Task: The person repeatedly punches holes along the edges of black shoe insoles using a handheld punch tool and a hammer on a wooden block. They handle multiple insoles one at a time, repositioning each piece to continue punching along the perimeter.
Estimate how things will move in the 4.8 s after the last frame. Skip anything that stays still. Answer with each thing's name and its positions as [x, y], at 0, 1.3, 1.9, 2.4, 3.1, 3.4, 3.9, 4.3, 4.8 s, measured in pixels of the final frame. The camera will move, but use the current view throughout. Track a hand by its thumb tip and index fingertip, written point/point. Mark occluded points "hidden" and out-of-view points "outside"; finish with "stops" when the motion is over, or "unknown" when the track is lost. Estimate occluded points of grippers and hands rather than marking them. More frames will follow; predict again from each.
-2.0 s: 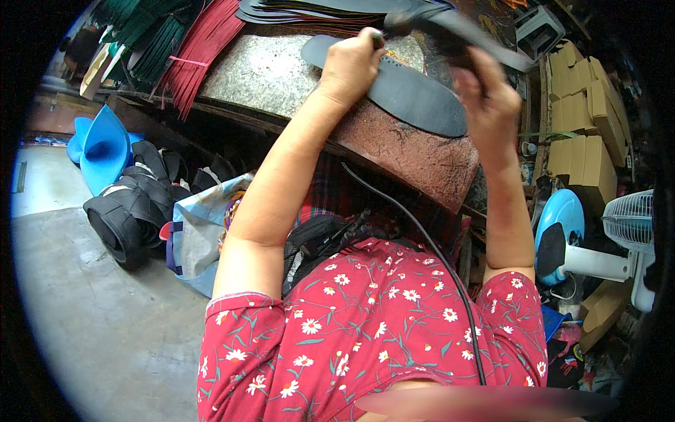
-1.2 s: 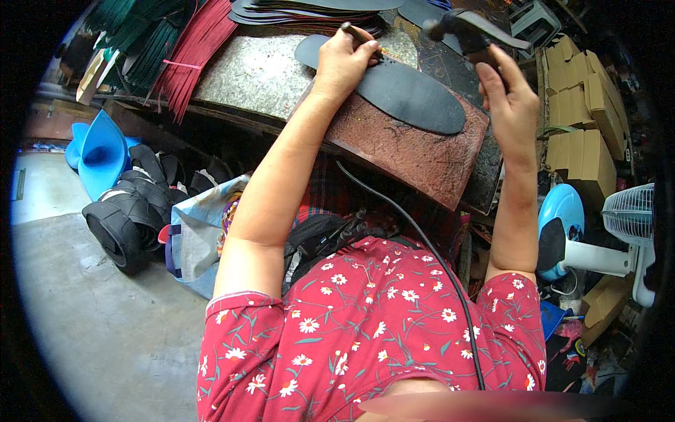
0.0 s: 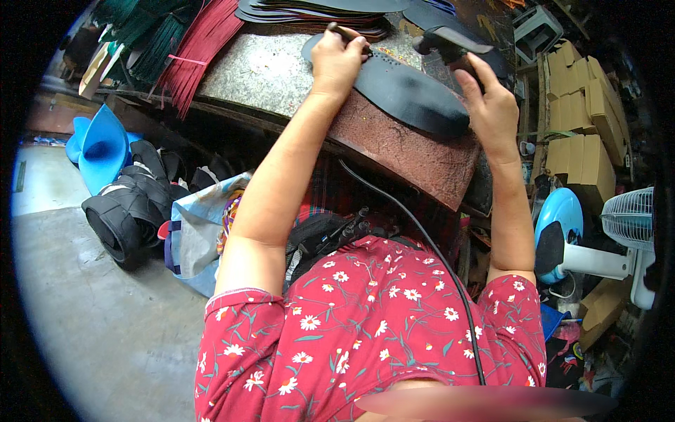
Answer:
claw hammer with wooden handle: [455, 54] [455, 55] [455, 43] [460, 62] [450, 46] [483, 86] [486, 88] [489, 90] [495, 94]
metal hole punch: [347, 37] [346, 38] [353, 36] [338, 33] [388, 47] [335, 35] [347, 47] [348, 43] [345, 35]
black shoe insole: [395, 88] [395, 88] [395, 88] [395, 88] [395, 88] [395, 88] [360, 16] outside outside
black shoe insole: [443, 19] [443, 19] [443, 19] [443, 19] [443, 19] [443, 19] [443, 19] [443, 19] [463, 23]
left hand: [363, 37]/[360, 37] [361, 42]/[356, 39] [368, 39]/[365, 39] [354, 30]/[354, 31] [391, 56]/[384, 46] [351, 30]/[350, 30] [369, 38]/[362, 34] stops
right hand: [455, 71]/[462, 54] [460, 70]/[467, 56] [458, 66]/[467, 49] [462, 79]/[469, 65] [451, 72]/[462, 52] [486, 103]/[492, 92] [425, 60]/[404, 24] outside [483, 39]/[493, 21]

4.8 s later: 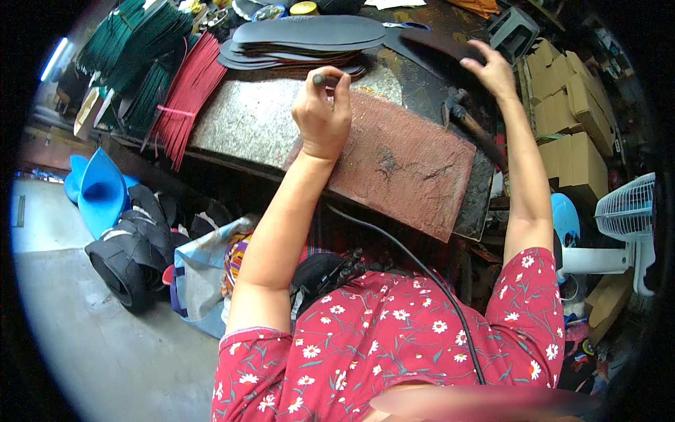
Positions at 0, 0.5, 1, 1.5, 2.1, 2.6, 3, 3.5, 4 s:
claw hammer with wooden handle: [469, 123] [469, 123] [469, 123] [469, 123] [467, 113] [377, 92] [399, 109] [414, 100] [416, 111]
metal hole punch: [324, 80] [255, 83] [308, 92] [299, 86] [308, 78] [343, 71] [320, 75] [319, 76] [327, 76]
black shoe insole: [438, 51] [361, 125] [357, 126] [350, 122] [369, 130] stops
left hand: [347, 76]/[338, 74] [265, 71]/[263, 73] [322, 90]/[321, 89] [314, 83]/[312, 82] [324, 76]/[317, 77] [345, 79]/[335, 75] [335, 76]/[329, 75] [338, 75]/[333, 74] [343, 76]/[338, 76]
right hand: [461, 60]/[469, 38] [396, 148]/[400, 118] [391, 151]/[391, 112] [389, 150]/[389, 115] [478, 125]/[488, 113] [407, 92]/[406, 64] [424, 113]/[425, 86] [431, 108]/[434, 82] [428, 112]/[433, 85]

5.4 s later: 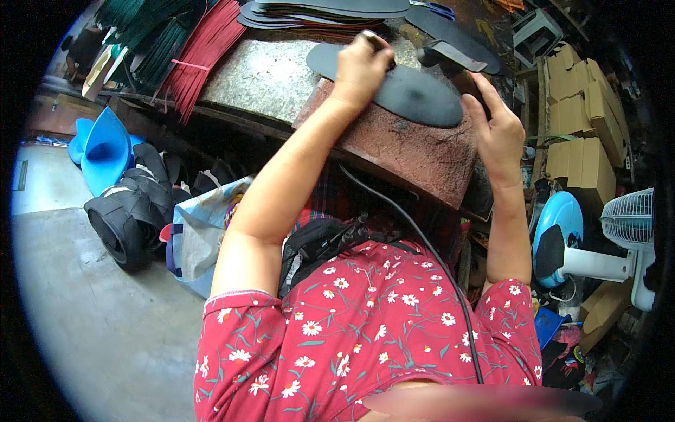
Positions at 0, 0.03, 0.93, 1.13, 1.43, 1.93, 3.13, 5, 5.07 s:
claw hammer with wooden handle: [457, 70] [456, 70] [443, 42] [475, 31] [447, 48] [466, 53] [459, 66] [448, 68] [454, 68]
metal hole punch: [378, 44] [364, 40] [338, 39] [353, 40] [347, 40] [354, 41] [340, 41] [392, 54] [376, 46]
left hand: [389, 50]/[379, 42] [378, 43]/[370, 38] [356, 40]/[351, 39] [370, 47]/[360, 40] [369, 43]/[362, 41] [373, 45]/[368, 42] [355, 42]/[350, 40] [394, 61]/[388, 53] [390, 53]/[382, 50]
right hand: [463, 94]/[469, 70] [466, 96]/[472, 72] [452, 71]/[457, 47] [464, 72]/[475, 41] [456, 76]/[462, 49] [474, 83]/[479, 58] [471, 88]/[476, 68] [454, 92]/[458, 67] [460, 93]/[465, 69]

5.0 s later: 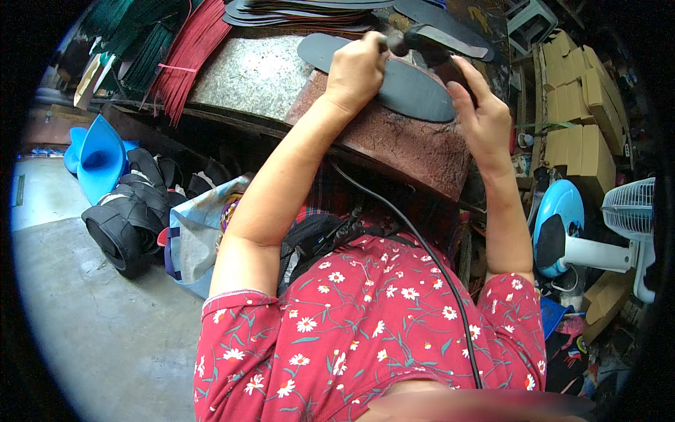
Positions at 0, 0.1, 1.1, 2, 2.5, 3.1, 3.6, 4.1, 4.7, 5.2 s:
claw hammer with wooden handle: [440, 57] [445, 57] [478, 36] [444, 61] [419, 45] [442, 57] [489, 34] [489, 86] [490, 90] [491, 95]
metal hole punch: [382, 44] [365, 37] [351, 35] [330, 29] [372, 40] [360, 38] [350, 36] [330, 32] [332, 45] [349, 38]
black shoe insole: [392, 84] [392, 84] [392, 84] [392, 84] [392, 84] [392, 84] [392, 84] [392, 84] [358, 4] outside
left hand: [384, 52]/[378, 43] [379, 44]/[371, 41] [364, 43]/[358, 37] [349, 31]/[346, 32] [376, 49]/[368, 41] [373, 43]/[363, 37] [365, 45]/[358, 42] [351, 31]/[342, 31] [355, 36]/[346, 32] [367, 39]/[360, 35]
right hand: [447, 81]/[450, 55] [453, 82]/[458, 57] [472, 75]/[481, 46] [456, 84]/[458, 62] [432, 70]/[436, 45] [452, 84]/[459, 58] [489, 78]/[496, 44] [495, 105]/[499, 89] [425, 35]/[397, 5] [449, 36]/[454, 18]

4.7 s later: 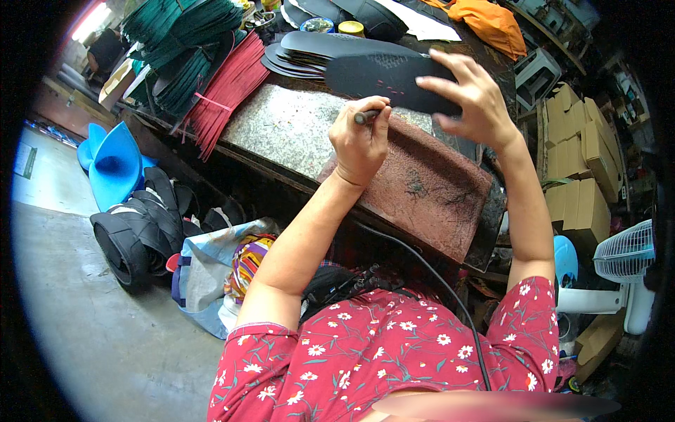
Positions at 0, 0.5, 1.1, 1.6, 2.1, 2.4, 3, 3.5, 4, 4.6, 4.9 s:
claw hammer with wooden handle: [496, 161] [497, 169] [497, 169] [497, 169] [497, 169] [497, 169] [488, 155] [444, 139] [418, 119] [460, 120] [443, 143]
metal hole punch: [367, 115] [380, 107] [323, 96] [314, 112] [320, 119] [318, 115] [339, 120] [337, 104] [367, 102] [373, 104] [350, 103]
black shoe insole: [395, 80] [361, 57] [361, 57] [361, 57] [361, 57] [361, 57] [361, 57] [361, 57] hidden hidden hidden
black shoe insole: [458, 94] [454, 88] [462, 114] [407, 161] [375, 156] [391, 164] stops
left hand: [388, 108]/[381, 104] [396, 110]/[390, 106] [337, 87]/[332, 88] [328, 107]/[328, 107] [335, 116]/[334, 116] [333, 113]/[333, 112] [355, 121]/[352, 118] [354, 104]/[349, 104] [366, 111]/[358, 108] [376, 112]/[371, 107] [362, 104]/[362, 103]
right hand: [446, 109]/[426, 81] [463, 103]/[469, 84] [465, 158]/[475, 128] [426, 189]/[438, 154] [394, 176]/[402, 142] [447, 167]/[450, 139] [491, 176]/[483, 171] [452, 159]/[456, 141] [424, 137]/[428, 108] [453, 146]/[468, 111] [448, 163]/[456, 136]

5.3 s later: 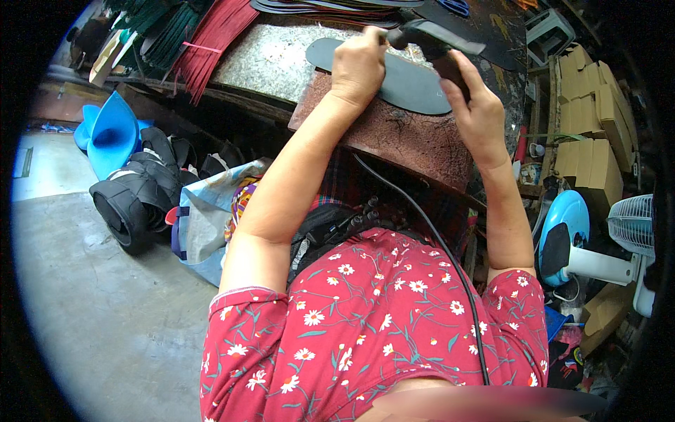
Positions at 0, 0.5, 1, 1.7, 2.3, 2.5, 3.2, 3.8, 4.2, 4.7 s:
claw hammer with wooden handle: [438, 53] [450, 62] [459, 59] [506, 45] [458, 67] [445, 32] [423, 21] [462, 33] [458, 45] [458, 56]
metal hole punch: [381, 40] [390, 46] [396, 46] [382, 42] [333, 23] [328, 32] [341, 31] [349, 33] [350, 33] [373, 37]
left hand: [382, 42]/[376, 38] [395, 53]/[389, 45] [399, 54]/[389, 44] [396, 50]/[389, 43] [352, 25]/[349, 24] [345, 30]/[342, 32] [353, 31]/[353, 32] [365, 34]/[365, 36] [370, 37]/[367, 35] [384, 44]/[377, 39]
right hand: [442, 77]/[448, 47] [447, 84]/[454, 54] [459, 83]/[467, 54] [502, 91]/[518, 59] [468, 97]/[477, 73] [466, 75]/[473, 44] [454, 62]/[461, 31] [473, 72]/[483, 42] [462, 76]/[471, 49] [461, 82]/[473, 55]

